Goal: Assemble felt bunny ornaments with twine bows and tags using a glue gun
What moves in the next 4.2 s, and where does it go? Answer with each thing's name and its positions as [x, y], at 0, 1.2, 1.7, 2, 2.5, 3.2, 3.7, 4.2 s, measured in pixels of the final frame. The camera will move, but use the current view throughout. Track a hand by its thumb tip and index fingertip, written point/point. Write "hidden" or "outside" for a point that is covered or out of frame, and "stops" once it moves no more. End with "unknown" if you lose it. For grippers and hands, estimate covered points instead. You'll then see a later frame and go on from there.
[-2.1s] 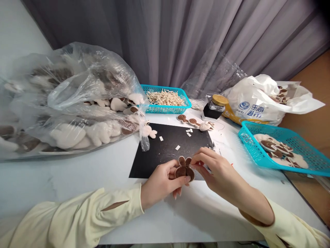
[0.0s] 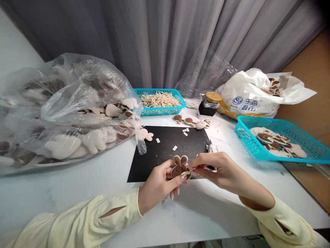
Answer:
cream twine bow: [186, 173] [182, 162] [181, 169] stops
left hand: [188, 175]/[185, 171] [188, 178]/[187, 173] [190, 177]/[185, 175] [189, 177]/[185, 173] [187, 171]/[186, 174] [185, 170]/[186, 174] [180, 167]/[183, 177] [181, 167]/[183, 178]
right hand: [194, 172]/[189, 174] [193, 164]/[193, 162] [191, 171]/[191, 171] [187, 171]/[190, 169] [186, 170]/[190, 162] [188, 166]/[189, 157] [189, 167]/[189, 156] [190, 170]/[188, 156]

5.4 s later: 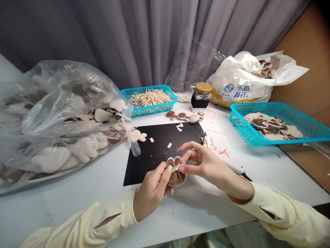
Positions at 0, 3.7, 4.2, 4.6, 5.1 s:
white hot glue gun: [210, 145] [234, 189] [233, 176] [215, 149] [211, 140]
brown and white felt bunny: [175, 173] [176, 164] [176, 164] [171, 161] [172, 162]
cream twine bow: [175, 169] [176, 160] [174, 161] [170, 157] [171, 159]
left hand: [172, 168]/[171, 181] [181, 171]/[182, 174] [181, 174]/[183, 173] [176, 167]/[178, 168] [177, 170]/[179, 170]
right hand: [179, 168]/[179, 152] [227, 208]/[233, 222] [230, 190]/[225, 191] [230, 156]/[221, 147] [183, 130]/[177, 131]

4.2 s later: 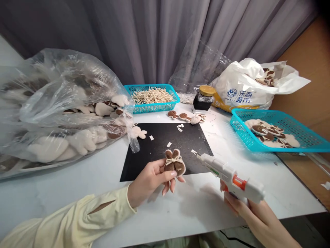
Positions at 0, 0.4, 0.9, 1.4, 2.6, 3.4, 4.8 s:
white hot glue gun: [230, 179] [213, 151] [213, 144] stops
small white label tag: [180, 130] [180, 130] [180, 130] [181, 131] [186, 168] [181, 169] [182, 166]
left hand: [180, 173]/[181, 173] [174, 166]/[176, 167] [175, 169]/[177, 169] [176, 170]/[177, 171] [179, 169]/[179, 168] [182, 172]/[182, 168] [180, 167]/[180, 168]
right hand: [227, 193]/[221, 193] [228, 159]/[219, 150] [183, 130]/[177, 131] [182, 131]/[180, 130] [188, 168]/[187, 169] [186, 171]/[187, 169] [187, 166]/[186, 170]

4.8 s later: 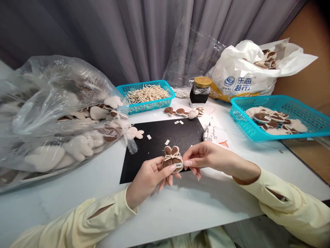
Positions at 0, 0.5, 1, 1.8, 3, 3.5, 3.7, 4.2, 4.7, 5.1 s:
brown and white felt bunny: [135, 133] [135, 133] [135, 133] [135, 133] hidden [133, 128] [136, 126] [159, 135] [170, 152] [179, 169]
left hand: [178, 166]/[179, 166] [177, 166]/[179, 167] [176, 166]/[178, 167] [171, 165]/[177, 168] [141, 136]/[150, 134] [136, 133]/[137, 135] [137, 129]/[140, 128] [162, 142]/[165, 131] [173, 151]/[175, 150] [184, 174]/[184, 164]

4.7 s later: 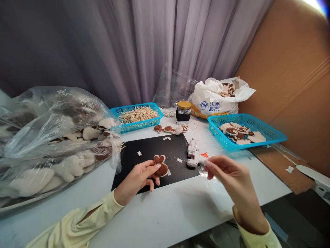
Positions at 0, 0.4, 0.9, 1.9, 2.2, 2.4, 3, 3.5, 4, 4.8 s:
brown and white felt bunny: [159, 167] [166, 181] [164, 185] [166, 189] [165, 194] [165, 196] [167, 203] [168, 210] [170, 199] [167, 205]
left hand: [162, 165]/[164, 165] [170, 185]/[172, 177] [168, 191]/[168, 191] [168, 192]/[175, 192] [171, 187]/[174, 196] [172, 190]/[173, 201] [173, 206]/[170, 211] [172, 211]/[178, 212] [171, 197]/[179, 201] [168, 200]/[172, 214]
right hand: [207, 163]/[207, 167] [178, 179]/[174, 173] [181, 182]/[180, 193] [181, 186]/[180, 195] [186, 189]/[176, 193] [184, 190]/[176, 198] [179, 187]/[180, 200] [178, 194]/[182, 200] [188, 190]/[182, 195] [187, 200]/[178, 212]

